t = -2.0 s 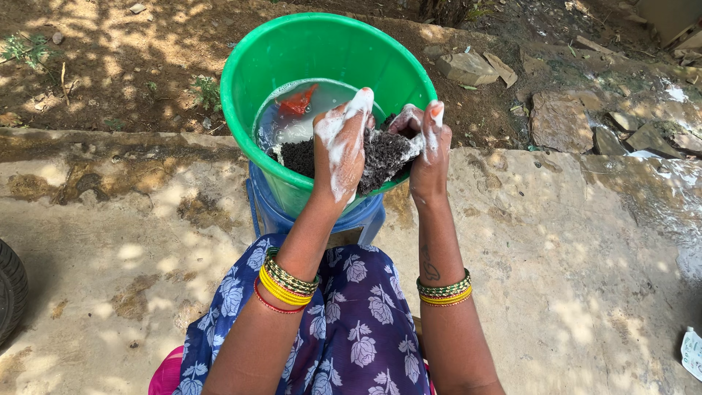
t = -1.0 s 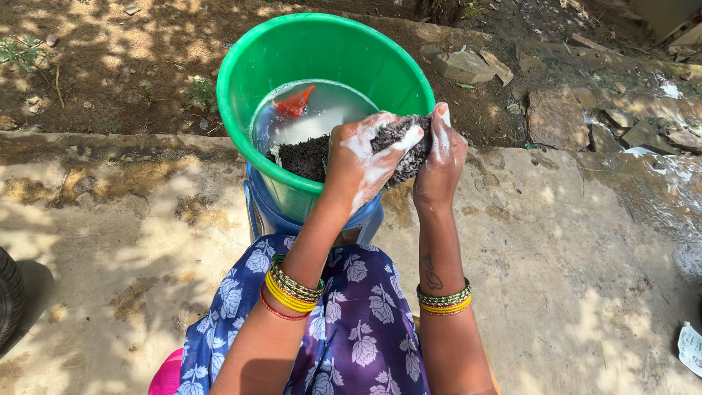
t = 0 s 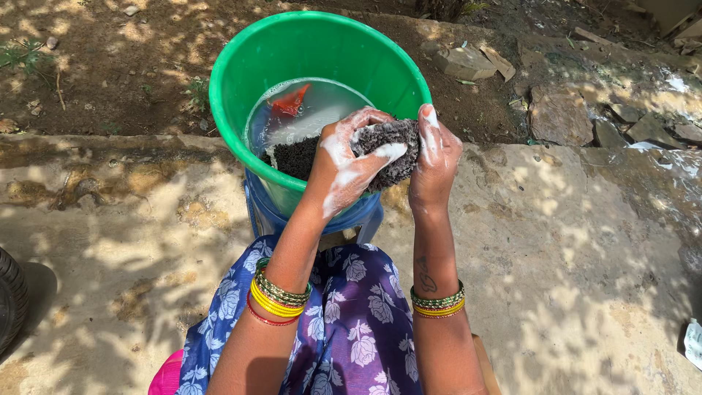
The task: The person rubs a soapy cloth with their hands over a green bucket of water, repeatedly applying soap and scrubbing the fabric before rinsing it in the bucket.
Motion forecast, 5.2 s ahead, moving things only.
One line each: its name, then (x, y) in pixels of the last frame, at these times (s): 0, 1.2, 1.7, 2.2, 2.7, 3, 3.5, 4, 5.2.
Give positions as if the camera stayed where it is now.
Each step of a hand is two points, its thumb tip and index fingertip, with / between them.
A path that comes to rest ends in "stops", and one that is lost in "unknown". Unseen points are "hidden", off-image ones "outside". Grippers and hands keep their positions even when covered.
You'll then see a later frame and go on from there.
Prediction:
dark shaggy mat with white stripe: (378, 148) (382, 152) (379, 153) (385, 144) (380, 145) (376, 150) (380, 159) (374, 149) (357, 165)
left hand: (402, 148)/(394, 130) (397, 136)/(386, 133) (386, 197)/(379, 120) (409, 162)/(384, 146) (412, 154)/(379, 133) (390, 169)/(372, 131) (368, 143)/(365, 154) (382, 152)/(360, 129) (338, 111)/(352, 129)
right hand: (429, 107)/(405, 123) (427, 114)/(402, 122) (425, 111)/(403, 129) (426, 108)/(402, 122) (424, 113)/(402, 128) (420, 120)/(400, 129) (424, 117)/(402, 123) (407, 116)/(401, 130) (376, 107)/(366, 123)

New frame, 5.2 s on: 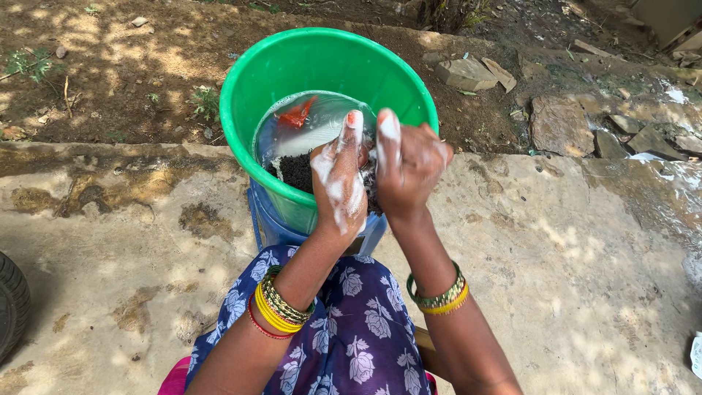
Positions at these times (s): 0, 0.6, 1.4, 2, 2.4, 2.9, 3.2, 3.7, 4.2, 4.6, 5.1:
dark shaggy mat with white stripe: (367, 176) (361, 152) (378, 167) (372, 178) (403, 151) (437, 161) (433, 173) (391, 160) (381, 171) (385, 166) (396, 174)
left hand: (350, 124)/(363, 141) (351, 122)/(361, 140) (379, 122)/(381, 151) (336, 111)/(343, 152) (395, 143)/(370, 108) (409, 153)/(405, 145) (453, 145)/(434, 139) (437, 146)/(421, 164) (419, 131)/(416, 149) (414, 130)/(404, 153) (423, 132)/(411, 155)
right hand: (387, 120)/(376, 135) (363, 159)/(368, 166) (369, 189)/(367, 205) (441, 120)/(406, 143) (475, 126)/(470, 131) (535, 58)/(541, 55) (489, 114)/(490, 85) (452, 98)/(444, 122) (445, 122)/(432, 141) (440, 149)/(421, 150) (452, 89)/(432, 113)

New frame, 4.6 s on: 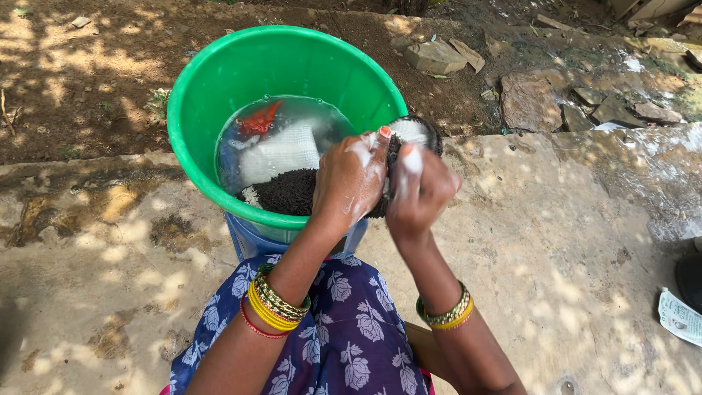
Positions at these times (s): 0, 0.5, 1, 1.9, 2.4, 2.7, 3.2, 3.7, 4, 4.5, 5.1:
dark shaggy mat with white stripe: (356, 176) (369, 181) (368, 183) (401, 176) (397, 167) (385, 173) (385, 176) (381, 174) (385, 173) (383, 179) (393, 174)
left hand: (384, 136)/(377, 158) (393, 138)/(383, 161) (393, 149)/(383, 159) (420, 181)/(421, 129) (462, 178)/(413, 173) (434, 205)/(424, 193) (446, 208)/(425, 183) (445, 199)/(429, 173) (462, 195)/(444, 146) (445, 143)/(406, 123) (435, 137)/(397, 119)
right hand: (412, 157)/(393, 158) (421, 89)/(402, 115) (422, 114)/(404, 138) (466, 152)/(466, 148) (502, 153)/(507, 124) (418, 193)/(454, 142) (467, 151)/(457, 175) (451, 174)/(452, 185) (484, 162)/(473, 172) (455, 161)/(450, 164) (435, 159)/(435, 161)

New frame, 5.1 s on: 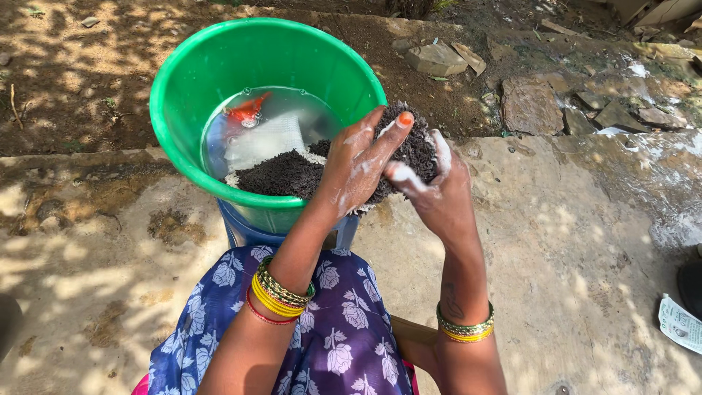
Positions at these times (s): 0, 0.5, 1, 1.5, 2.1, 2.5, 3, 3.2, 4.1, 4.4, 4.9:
dark shaggy mat with white stripe: (373, 162) (374, 152) (353, 157) (366, 150) (355, 148) (349, 148) (347, 144) (345, 138) (353, 142) (347, 156) (341, 140)
left hand: (409, 122)/(378, 108) (374, 111)/(377, 80) (351, 118)/(379, 116) (346, 115)/(367, 108) (328, 120)/(349, 108) (339, 120)/(363, 112) (335, 130)/(358, 132) (330, 128)/(347, 114) (339, 140)/(343, 115) (341, 130)/(366, 127) (340, 137)/(344, 114)
right hand: (415, 147)/(417, 150) (409, 118)/(448, 58) (351, 132)/(378, 71) (314, 240)/(352, 181) (312, 249)/(342, 194) (364, 122)/(398, 63) (328, 130)/(381, 64) (307, 193)/(349, 124) (307, 251)/(343, 186) (344, 99)/(389, 26) (312, 176)/(370, 109)

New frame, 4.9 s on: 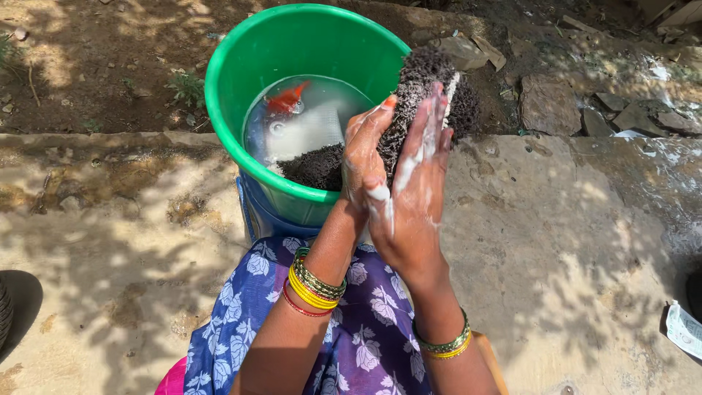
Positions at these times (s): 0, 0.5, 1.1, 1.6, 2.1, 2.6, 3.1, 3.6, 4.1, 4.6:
dark shaggy mat with white stripe: (389, 137) (398, 144) (396, 143) (399, 134) (387, 140) (397, 139) (400, 138) (388, 141) (383, 151) (391, 149)
left hand: (383, 133)/(387, 110) (381, 139)/(387, 114) (372, 139)/(381, 116) (368, 132)/(375, 109) (359, 128)/(387, 136) (387, 140)/(387, 117) (370, 118)/(388, 116) (379, 131)/(397, 115) (376, 132)/(386, 118) (372, 136)/(400, 107)
right hand: (370, 173)/(430, 107) (338, 260)/(385, 193) (346, 250)/(394, 187) (350, 230)/(399, 175) (379, 93)/(441, 34) (379, 180)/(430, 124) (390, 157)/(432, 122) (355, 220)/(393, 166) (408, 47)/outside (397, 214)/(424, 153)

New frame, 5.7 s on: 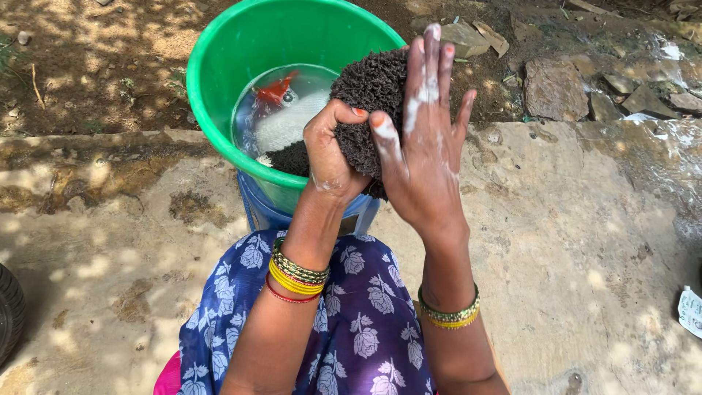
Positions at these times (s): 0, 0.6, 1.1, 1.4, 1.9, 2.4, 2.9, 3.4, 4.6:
dark shaggy mat with white stripe: (362, 129) (367, 122) (369, 119) (372, 124) (368, 140) (372, 121) (378, 123) (388, 140) (383, 133)
left hand: (354, 114)/(373, 93) (353, 115)/(373, 101) (354, 113)/(371, 98) (351, 115)/(364, 106) (364, 120)/(367, 116) (350, 77)/(410, 55) (351, 81)/(394, 66) (412, 95)/(422, 83) (390, 116)/(355, 56)
right hand: (375, 114)/(418, 45) (372, 135)/(416, 73) (367, 151)/(410, 91) (357, 148)/(408, 85) (382, 42)/outside (353, 210)/(384, 148) (368, 158)/(408, 94) (408, 113)/(409, 117) (407, 71)/(404, 107)

